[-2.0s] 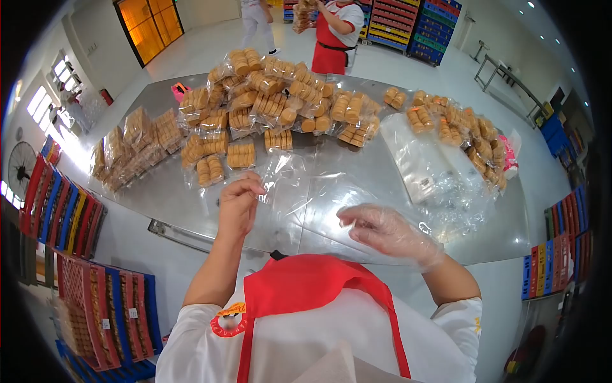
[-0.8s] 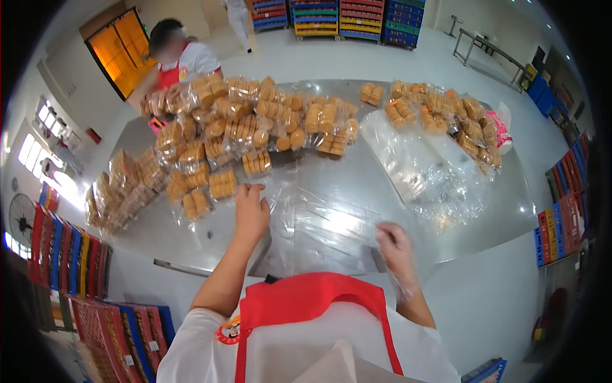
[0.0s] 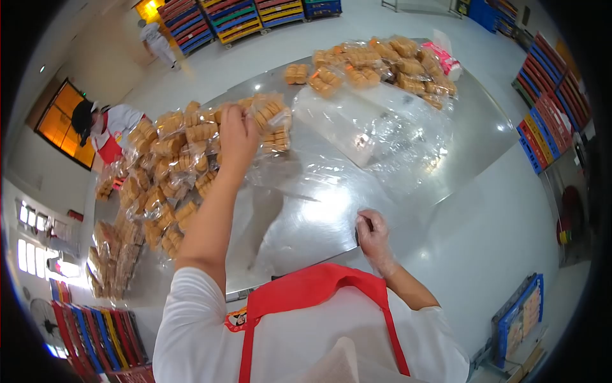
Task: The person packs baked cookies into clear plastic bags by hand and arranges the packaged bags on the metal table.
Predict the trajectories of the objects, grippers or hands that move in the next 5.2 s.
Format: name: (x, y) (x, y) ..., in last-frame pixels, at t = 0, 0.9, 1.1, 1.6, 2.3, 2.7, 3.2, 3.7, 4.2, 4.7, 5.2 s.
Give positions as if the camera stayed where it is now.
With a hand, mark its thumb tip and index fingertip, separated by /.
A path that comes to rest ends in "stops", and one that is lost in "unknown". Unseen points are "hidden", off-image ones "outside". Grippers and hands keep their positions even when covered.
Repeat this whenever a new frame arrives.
small pack of round cookies: (241, 117) (276, 259) (274, 263) (271, 264) (271, 261) (273, 264) (275, 263) (282, 251) (357, 228) (362, 198) (304, 188)
long clear plastic bag: hidden hidden hidden hidden hidden hidden hidden hidden (334, 139) (337, 136) (293, 158)
left hand: (248, 117)/(246, 113) (256, 239)/(261, 238) (259, 242)/(264, 239) (256, 254)/(260, 247) (255, 256)/(258, 249) (265, 261)/(263, 258) (262, 262)/(260, 258) (279, 232)/(283, 228) (349, 166)/(348, 159) (311, 170)/(309, 168) (261, 195)/(268, 170)
right hand: (359, 219)/(359, 212) (268, 230)/(268, 233) (266, 239)/(268, 240) (267, 246)/(264, 244) (269, 243)/(265, 244) (272, 253)/(266, 251) (279, 253)/(272, 253) (278, 267)/(267, 224) (363, 225)/(368, 207) (370, 204)/(372, 167) (300, 204)/(309, 152)

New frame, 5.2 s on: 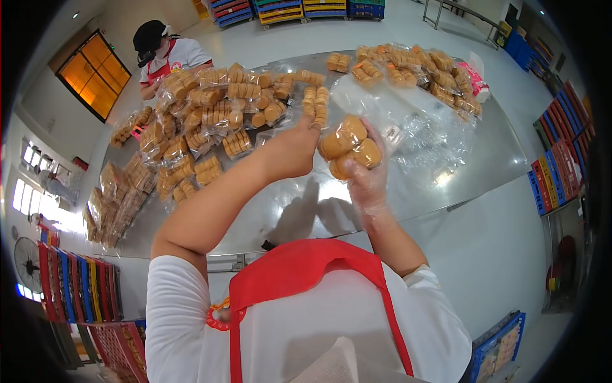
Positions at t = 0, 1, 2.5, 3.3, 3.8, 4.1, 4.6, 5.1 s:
small pack of round cookies: (350, 148) (334, 124) (307, 168) (293, 172) (297, 164) stops
long clear plastic bag: (339, 124) (354, 155) (325, 190) (318, 190) (315, 188) (314, 186) (320, 187) (320, 187)
small pack of round cookies: hidden hidden hidden (281, 128) (281, 128) (281, 128) (279, 115) (277, 115)
left hand: (302, 152)/(313, 131) (374, 231)/(399, 211) (322, 200)/(336, 199) (314, 205)/(320, 208) (320, 212)/(322, 215) (324, 215)/(324, 220) (308, 121)/(308, 118) (299, 113)/(298, 111)
right hand: (346, 160)/(359, 119) (338, 126)/(342, 112) (306, 174)/(294, 157) (296, 181)/(284, 167) (296, 183)/(298, 180) (329, 204)/(326, 200) (412, 252)/(407, 247) (407, 208)/(399, 203)

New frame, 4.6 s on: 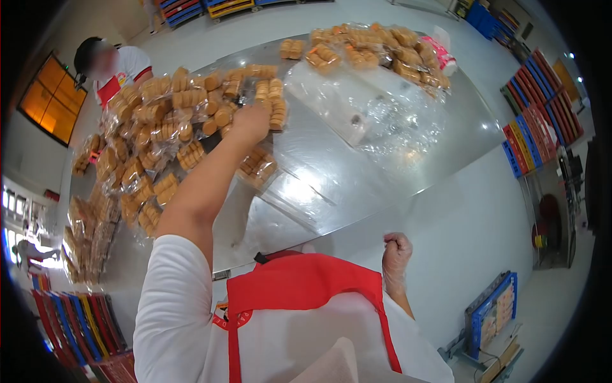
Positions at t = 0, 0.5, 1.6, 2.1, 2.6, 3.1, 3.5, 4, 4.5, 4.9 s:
small pack of round cookies: (230, 118) (229, 118) (206, 281) (217, 277) (321, 136) (316, 146) stops
left hand: (263, 120)/(262, 117) (252, 113)/(251, 110) (167, 268)/(171, 263) (184, 270)/(186, 267) (207, 231)/(208, 230) (203, 232)/(202, 231) (202, 230)/(202, 229) (207, 230)/(206, 228) (212, 232)/(210, 228) (201, 159)/(180, 158)
right hand: (392, 243)/(386, 240) (381, 206)/(372, 202) (192, 258)/(196, 256) (215, 260)/(218, 263) (329, 114)/(332, 115) (262, 105)/(269, 92) (276, 128)/(269, 99) (259, 151)/(265, 149) (332, 180)/(332, 171) (347, 214)/(346, 207)

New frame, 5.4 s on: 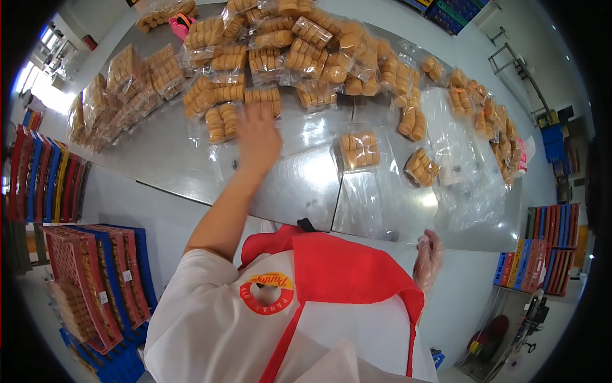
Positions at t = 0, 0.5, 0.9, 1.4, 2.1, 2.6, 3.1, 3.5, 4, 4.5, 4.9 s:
small pack of round cookies: (263, 101) (272, 97) (277, 95) (365, 221) (351, 229) (344, 226) (339, 228) (336, 230) (339, 230) (342, 227) (405, 222)
left hand: (270, 123)/(267, 103) (260, 120)/(264, 111) (279, 116)/(285, 108) (356, 175)/(354, 173) (344, 198)/(342, 200) (337, 201)/(336, 198) (338, 203)/(339, 205) (323, 203)/(316, 205) (315, 209)/(327, 204) (335, 245)/(329, 213) (393, 204)/(389, 216)
right hand: (425, 240)/(425, 233) (422, 228)/(423, 220) (426, 233)/(429, 223) (396, 191)/(383, 189) (367, 200)/(363, 208) (368, 213)/(375, 203) (363, 204)/(361, 200) (350, 206)/(342, 207) (353, 202)/(342, 201) (357, 220)/(340, 210) (433, 238)/(413, 187)

